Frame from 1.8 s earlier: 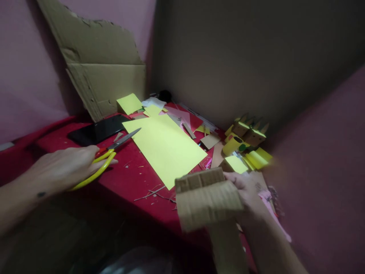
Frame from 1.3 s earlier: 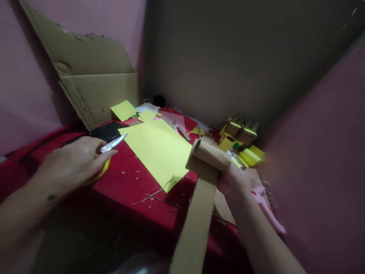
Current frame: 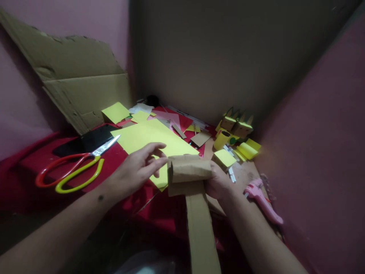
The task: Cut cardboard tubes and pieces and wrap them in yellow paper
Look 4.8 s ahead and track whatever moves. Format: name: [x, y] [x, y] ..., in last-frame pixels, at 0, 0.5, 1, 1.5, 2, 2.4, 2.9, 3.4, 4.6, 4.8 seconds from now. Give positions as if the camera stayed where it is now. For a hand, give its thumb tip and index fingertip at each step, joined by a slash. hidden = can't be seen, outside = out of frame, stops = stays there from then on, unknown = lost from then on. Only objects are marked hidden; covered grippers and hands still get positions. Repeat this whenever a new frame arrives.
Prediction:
brown cardboard tube: [190, 170] [195, 162] [213, 189] stops
flat L-shaped cardboard piece: [198, 213] [189, 202] [157, 164] [129, 131] [125, 125] [148, 145] [164, 157] [160, 167] [160, 172] [163, 169]
left hand: [166, 160]/[165, 153] [163, 166]/[160, 168] unknown
right hand: [192, 165]/[187, 158] [199, 163]/[191, 155] [224, 184]/[210, 179] [156, 207]/[160, 183] [143, 204]/[141, 201] [167, 181]/[163, 175] [175, 177]/[164, 162] [163, 190]/[155, 176] [172, 188]/[163, 179] [174, 183]/[165, 178]

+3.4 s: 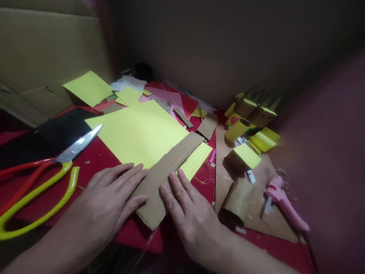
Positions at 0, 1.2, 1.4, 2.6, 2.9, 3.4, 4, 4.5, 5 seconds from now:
flat L-shaped cardboard piece: [167, 172] [166, 178] [170, 174] [170, 176] [171, 176] [175, 176] stops
left hand: [144, 197]/[150, 172] [132, 216]/[148, 194] [144, 213]/[154, 191] [143, 216]/[153, 198] [143, 214]/[153, 199] [142, 216]/[156, 200] [135, 215]/[154, 199] [142, 217]/[157, 201] [141, 216]/[155, 202]
right hand: [175, 208]/[161, 187] [185, 199]/[171, 188] [187, 193]/[174, 186] [189, 191]/[176, 191] [189, 191]/[176, 191] [195, 190]/[182, 187] [181, 207]/[169, 199] [202, 192]/[184, 184] [193, 189]/[179, 191]

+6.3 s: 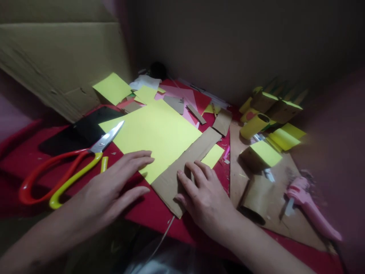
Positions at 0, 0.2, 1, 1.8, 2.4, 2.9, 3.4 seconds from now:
left hand: [148, 191]/[154, 165] [152, 194]/[160, 171] unknown
right hand: [177, 191]/[178, 173] [186, 189]/[178, 172] [196, 203]/[179, 177] [209, 191]/[186, 176] [213, 184]/[192, 165] [182, 185]/[180, 185] [173, 171]/[182, 158]

